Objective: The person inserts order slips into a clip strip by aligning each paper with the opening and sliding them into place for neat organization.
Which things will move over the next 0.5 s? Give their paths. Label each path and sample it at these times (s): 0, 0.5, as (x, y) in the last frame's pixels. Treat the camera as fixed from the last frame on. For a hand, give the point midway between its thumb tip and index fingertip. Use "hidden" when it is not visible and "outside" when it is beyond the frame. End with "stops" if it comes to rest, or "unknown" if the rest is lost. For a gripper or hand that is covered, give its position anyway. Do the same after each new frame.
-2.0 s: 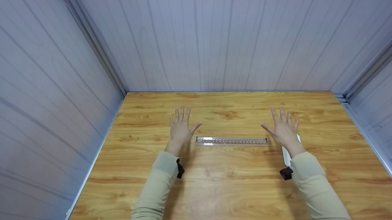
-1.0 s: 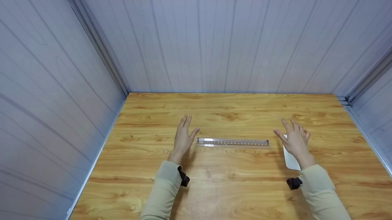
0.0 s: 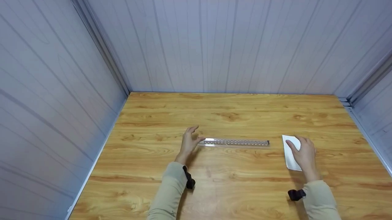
right hand: (289, 137) (295, 142)

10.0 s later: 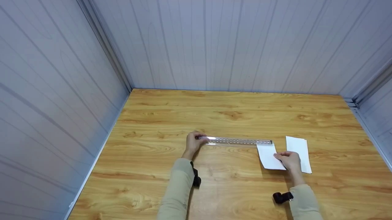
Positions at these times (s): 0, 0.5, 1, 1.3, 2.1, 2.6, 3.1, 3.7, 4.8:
white paper order slip: (270, 156) (268, 155) (267, 155) (265, 156) (262, 156) (260, 155) (258, 155) (256, 155) (251, 155)
right hand: (274, 154) (272, 154) (271, 154) (269, 154) (266, 153) (265, 153) (263, 152) (261, 153) (256, 152)

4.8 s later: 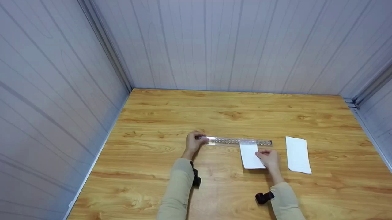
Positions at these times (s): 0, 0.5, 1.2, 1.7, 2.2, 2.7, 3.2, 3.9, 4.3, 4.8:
white paper order slip: (251, 155) (248, 155) (245, 155) (243, 155) (241, 154) (238, 154) (237, 154) stops
right hand: (256, 153) (253, 152) (250, 152) (248, 152) (246, 152) (243, 152) (242, 151) (241, 151) (241, 148) (242, 146)

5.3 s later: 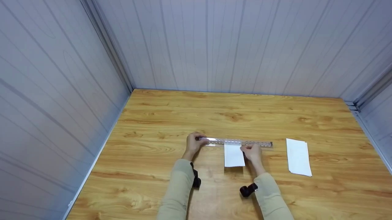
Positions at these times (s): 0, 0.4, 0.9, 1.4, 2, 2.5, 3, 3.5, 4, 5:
white paper order slip: (233, 154) (232, 154) (229, 153) (227, 153) (224, 153) (222, 153) (220, 152) (218, 152) (215, 153) (210, 152)
right hand: (240, 147) (238, 146) (234, 145) (232, 145) (230, 145) (227, 145) (225, 145) (224, 145) (221, 144) (216, 144)

